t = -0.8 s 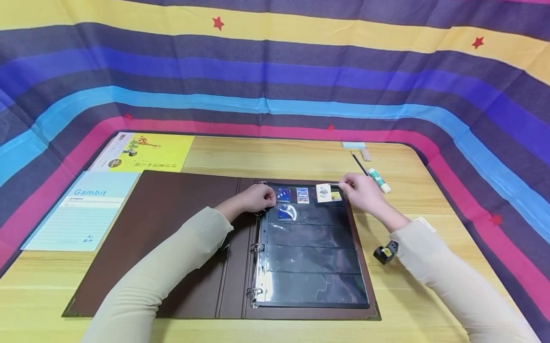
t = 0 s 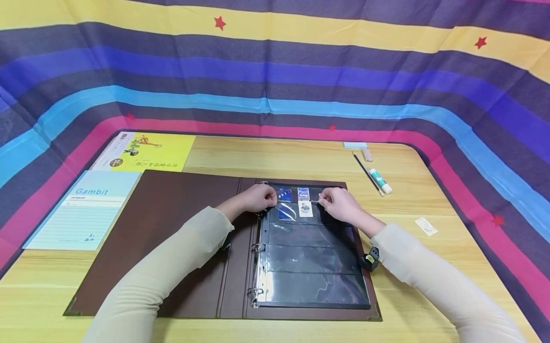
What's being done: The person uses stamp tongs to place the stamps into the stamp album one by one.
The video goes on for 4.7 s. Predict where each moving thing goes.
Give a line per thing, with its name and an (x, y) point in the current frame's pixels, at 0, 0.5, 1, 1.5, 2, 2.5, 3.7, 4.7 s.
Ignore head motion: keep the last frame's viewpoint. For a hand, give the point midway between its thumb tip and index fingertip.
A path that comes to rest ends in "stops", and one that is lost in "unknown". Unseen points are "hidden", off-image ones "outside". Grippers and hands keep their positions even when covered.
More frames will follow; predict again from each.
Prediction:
metal stamp tongs: (315, 202) (317, 205) (319, 205) (319, 202) (321, 203) (340, 188) (428, 221) (405, 211)
pale cream stamp: (426, 226) (426, 226) (426, 226) (426, 226) (426, 226) (426, 226) (426, 226) (399, 216)
right hand: (321, 203) (323, 203) (324, 204) (322, 199) (325, 200) (346, 188) (435, 227) (409, 214)

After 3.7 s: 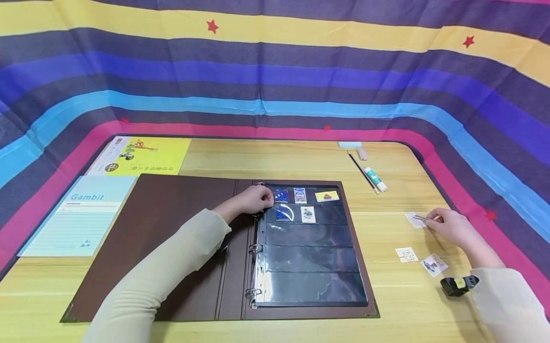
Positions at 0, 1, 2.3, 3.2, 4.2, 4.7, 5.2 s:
metal stamp tongs: (422, 218) (399, 208) (403, 210) (340, 194) (341, 201) stops
pale cream stamp: (415, 220) (393, 213) (388, 210) (327, 198) (331, 211) stops
right hand: (429, 223) (404, 211) (412, 212) (347, 196) stops

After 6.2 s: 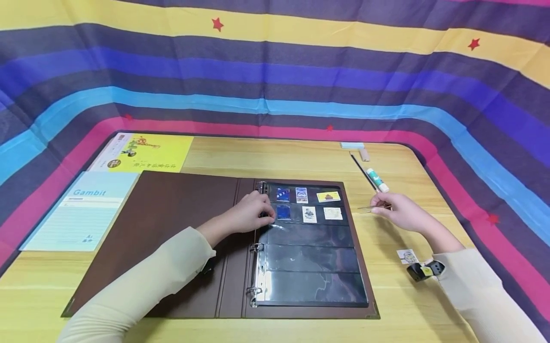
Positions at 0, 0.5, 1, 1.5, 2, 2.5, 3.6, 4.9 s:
metal stamp tongs: (366, 210) (383, 217) (388, 222) (401, 232) (416, 245) (419, 253) (403, 235) (320, 204)
white stamp with green drawing: (407, 256) (407, 256) (407, 256) (407, 256) (407, 256) (407, 256) (393, 240) (309, 213)
right hand: (374, 210) (392, 219) (397, 224) (410, 236) (423, 248) (427, 253) (414, 239) (329, 205)

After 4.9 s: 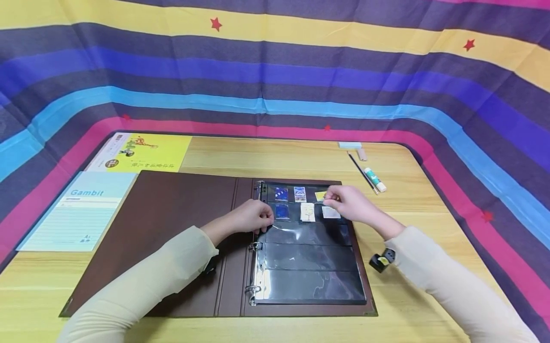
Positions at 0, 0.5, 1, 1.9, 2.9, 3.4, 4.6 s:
metal stamp tongs: (319, 203) (296, 208) (293, 213) (290, 223) (381, 213) (431, 253) (411, 231)
white stamp with green drawing: (308, 212) (285, 218) (283, 222) (279, 233) stops
white stamp with red and purple figure: (432, 265) (432, 265) (432, 265) (432, 265) (432, 265) (432, 265) (397, 237)
right hand: (327, 204) (302, 209) (300, 215) (296, 222) (390, 217) (443, 258) (421, 238)

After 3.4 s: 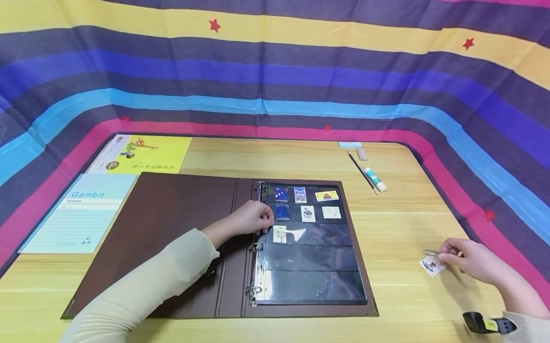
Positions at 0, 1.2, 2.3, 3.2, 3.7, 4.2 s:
metal stamp tongs: (432, 252) (411, 231) (401, 212) (314, 201) (313, 218) (315, 221)
white stamp with red and purple figure: (432, 265) (398, 237) (385, 220) (304, 211) (303, 230) (304, 233)
right hand: (444, 258) (421, 237) (411, 216) (323, 203) (320, 219) (322, 221)

